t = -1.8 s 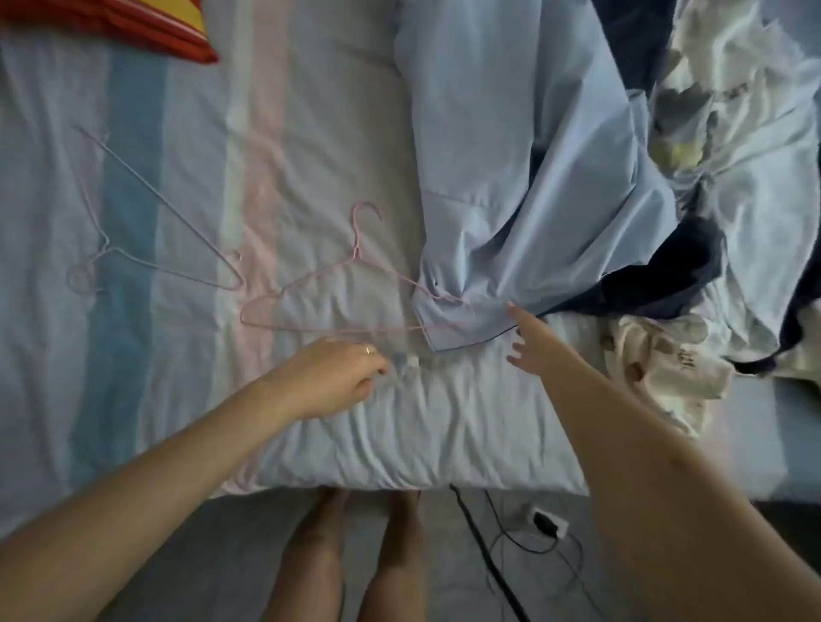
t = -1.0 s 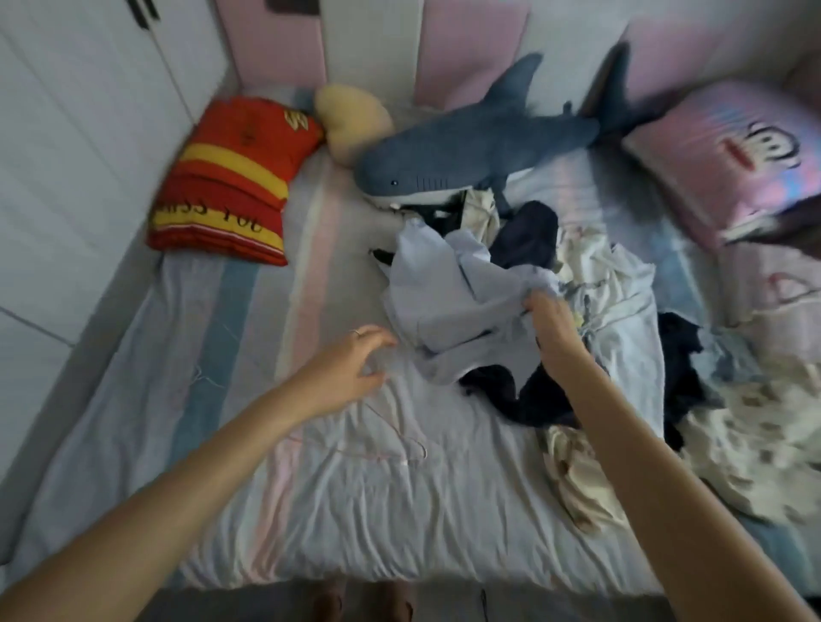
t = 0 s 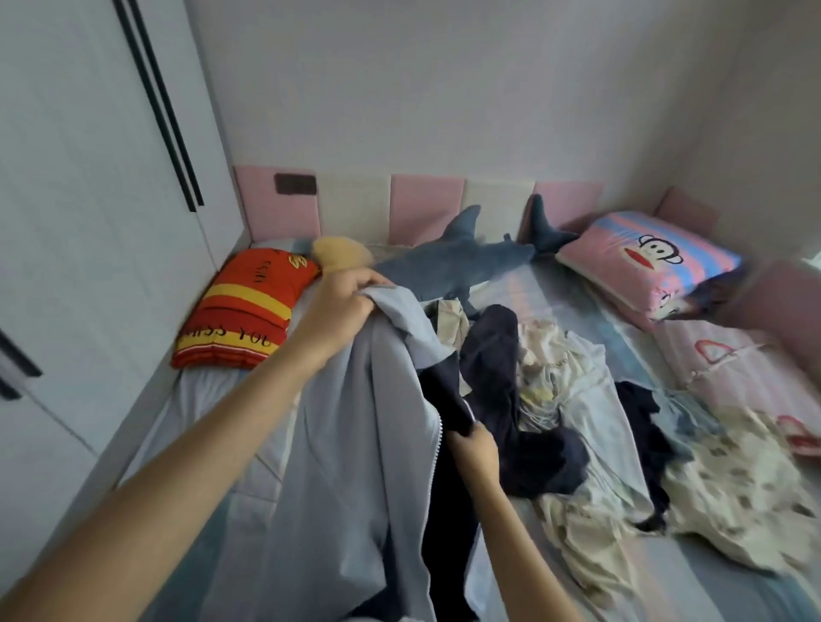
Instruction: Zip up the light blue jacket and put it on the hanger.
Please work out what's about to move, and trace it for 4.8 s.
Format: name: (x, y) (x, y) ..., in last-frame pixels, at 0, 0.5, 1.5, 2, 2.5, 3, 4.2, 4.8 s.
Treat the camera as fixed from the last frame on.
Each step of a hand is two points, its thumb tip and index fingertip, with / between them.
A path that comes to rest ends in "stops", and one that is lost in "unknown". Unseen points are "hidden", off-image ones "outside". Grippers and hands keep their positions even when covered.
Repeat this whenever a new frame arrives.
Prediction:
light blue jacket: (378, 449) (368, 477) (402, 406) (404, 458) (403, 483) (398, 479) (391, 501) (389, 505)
left hand: (366, 293)/(395, 287) (278, 365)/(274, 370) (391, 324)/(355, 287) (377, 619)/(381, 609) (395, 574)/(399, 567) (367, 572)/(353, 577) (412, 587)/(403, 591) (390, 580)/(387, 566)
right hand: (442, 438)/(452, 435) (455, 409)/(453, 424) (467, 331)/(507, 288) outside (512, 532)/(507, 534) outside/(423, 606) (406, 587)/(402, 589) (394, 591)/(395, 596)

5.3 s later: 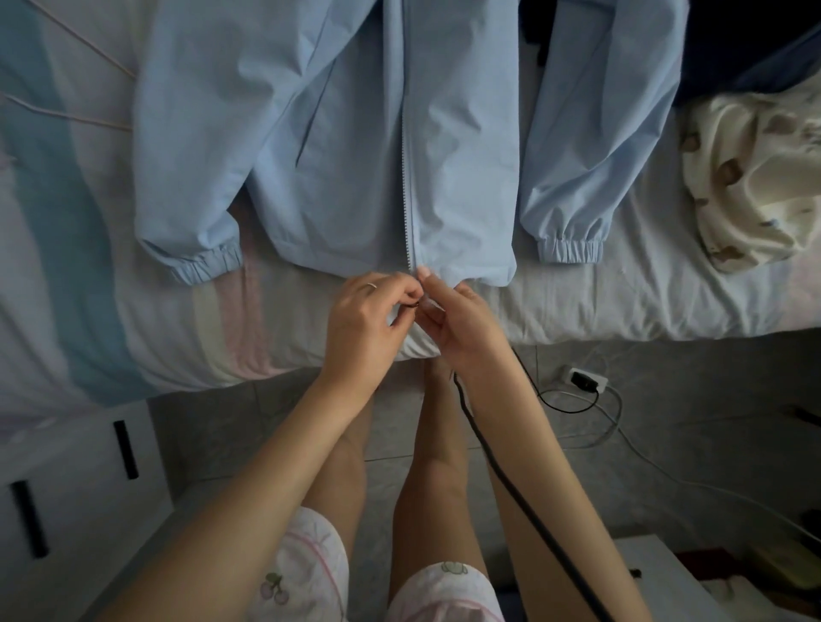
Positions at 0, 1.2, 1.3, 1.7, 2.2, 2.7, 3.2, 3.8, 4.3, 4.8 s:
light blue jacket: (398, 128) (404, 134) (406, 136) stops
left hand: (407, 296)/(410, 293) (449, 245)/(453, 250) (456, 245)/(457, 251) (457, 283)/(455, 273) (448, 308)/(444, 286) (410, 291)/(405, 299) (434, 257)/(430, 255) (439, 248)/(436, 254) (445, 252)/(441, 258) (413, 249)/(408, 264)
right hand: (414, 271)/(416, 279) (467, 254)/(477, 261) (467, 253)/(480, 261) (460, 270)/(459, 275) (448, 306)/(455, 310) (469, 297)/(473, 304) (461, 287)/(456, 280) (438, 277)/(425, 267) (450, 264)/(441, 260) (424, 244)/(426, 274)

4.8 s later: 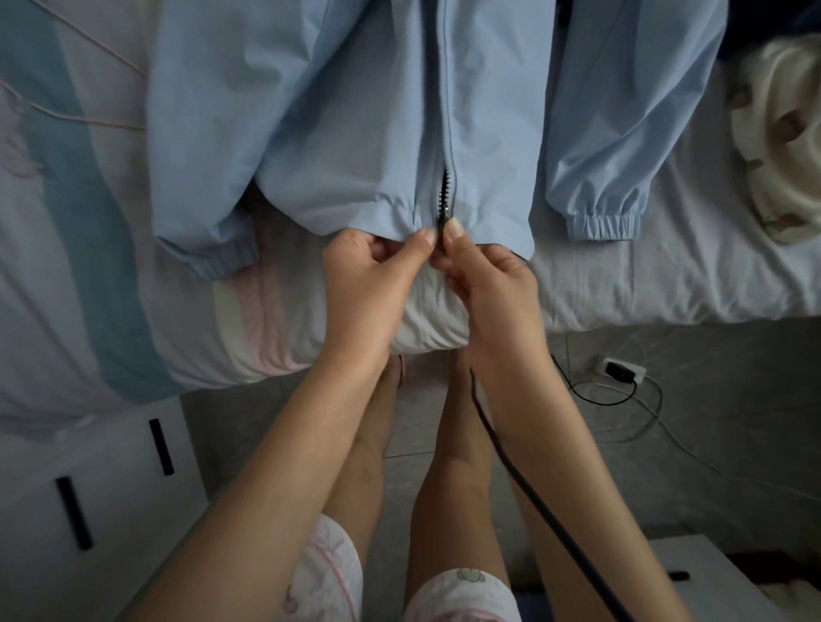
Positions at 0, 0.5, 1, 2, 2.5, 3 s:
light blue jacket: (423, 109) (390, 100) (363, 112) (330, 10) (334, 71) (332, 69)
left hand: (429, 229)/(424, 246) (394, 250)/(386, 240) (363, 272)/(344, 273) (348, 211)/(318, 221) (313, 334)/(296, 328) (406, 201)/(369, 210)
right hand: (440, 222)/(444, 254) (397, 252)/(401, 236) (388, 230)/(380, 231) (346, 172)/(338, 167) (416, 52)/(412, 47) (399, 174)/(393, 174)

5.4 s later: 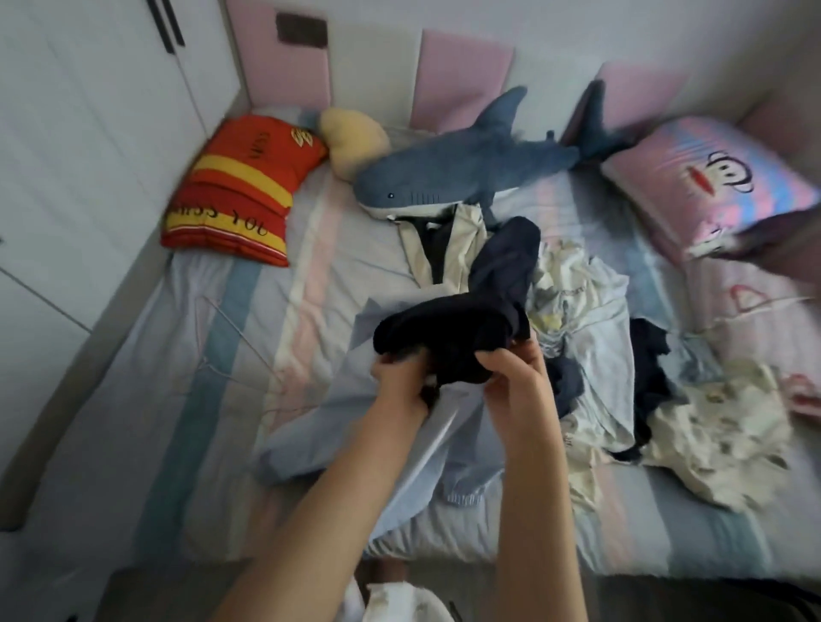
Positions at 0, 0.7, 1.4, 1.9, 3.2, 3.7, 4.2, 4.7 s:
light blue jacket: (430, 404) (460, 392) (404, 494) (404, 507) (395, 488) (384, 505) (386, 491) (383, 493)
left hand: (425, 355)/(405, 347) (396, 308)/(422, 318) (447, 338)/(413, 329) (326, 302)/(336, 298) (311, 352)/(305, 303) (403, 366)/(428, 366) (380, 388)/(367, 368) (383, 398)/(391, 394)
right hand: (474, 358)/(483, 326) (529, 304)/(637, 195) (452, 293)/(463, 323) (480, 418)/(483, 433) (474, 376)/(441, 376) (440, 445)/(442, 425) (468, 404)/(442, 399) (496, 426)/(466, 399)

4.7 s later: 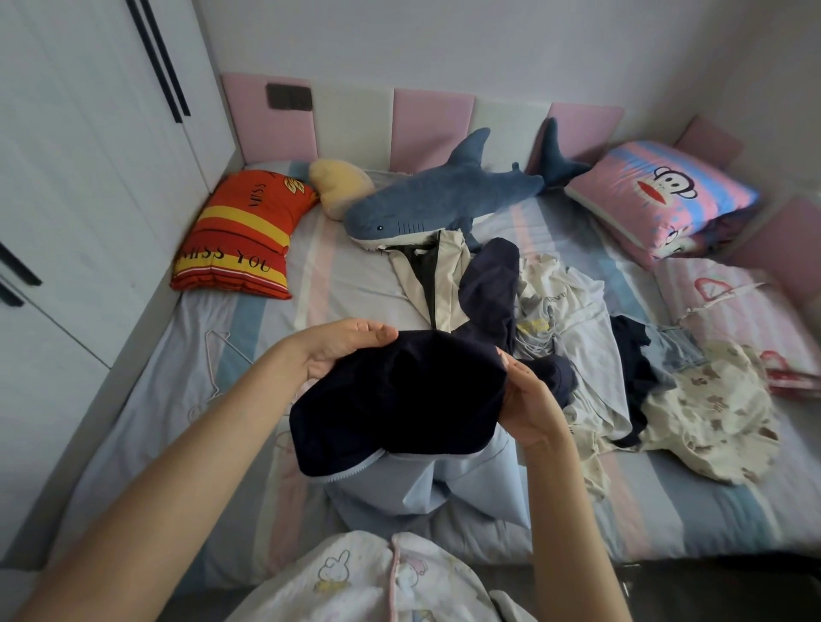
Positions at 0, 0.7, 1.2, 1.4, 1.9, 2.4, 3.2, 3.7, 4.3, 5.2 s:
light blue jacket: (410, 430) (405, 425) (407, 428) (395, 427) (427, 424) (422, 402) (327, 392) (266, 422) (241, 420) (285, 384)
left hand: (404, 344)/(407, 357) (416, 316)/(432, 318) (398, 296)/(415, 286) (420, 296)/(439, 289) (331, 421)/(349, 364) (380, 294)/(399, 298) (291, 214)/(276, 253) (185, 201)/(189, 235) (39, 160)/(75, 249) (138, 227)/(152, 251)
right hand: (495, 357)/(469, 350) (471, 351)/(453, 337) (450, 392)/(465, 385) (435, 345)/(450, 297) (525, 344)/(497, 317) (516, 385)/(521, 350) (384, 402)/(426, 339) (356, 418)/(351, 405) (297, 392)/(323, 385) (386, 434)/(389, 417)

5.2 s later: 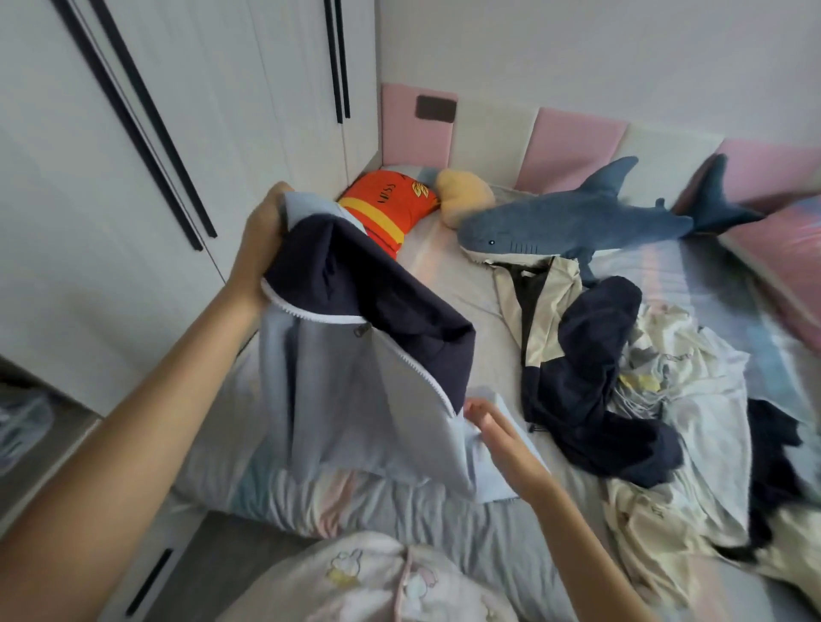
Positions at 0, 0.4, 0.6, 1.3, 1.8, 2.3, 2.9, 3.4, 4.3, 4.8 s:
light blue jacket: (372, 365) (333, 354) (342, 382) (336, 390) (329, 429) (471, 348) (479, 371) (480, 389) (484, 405) (477, 418)
right hand: (453, 439)/(459, 425) (420, 423)/(426, 428) (555, 381)/(545, 367) (402, 371)/(430, 338) (452, 418)/(445, 422) (589, 249)/(611, 239) (511, 511)/(530, 483) (546, 479)/(548, 473) (569, 516)/(567, 505) (532, 515)/(528, 500)

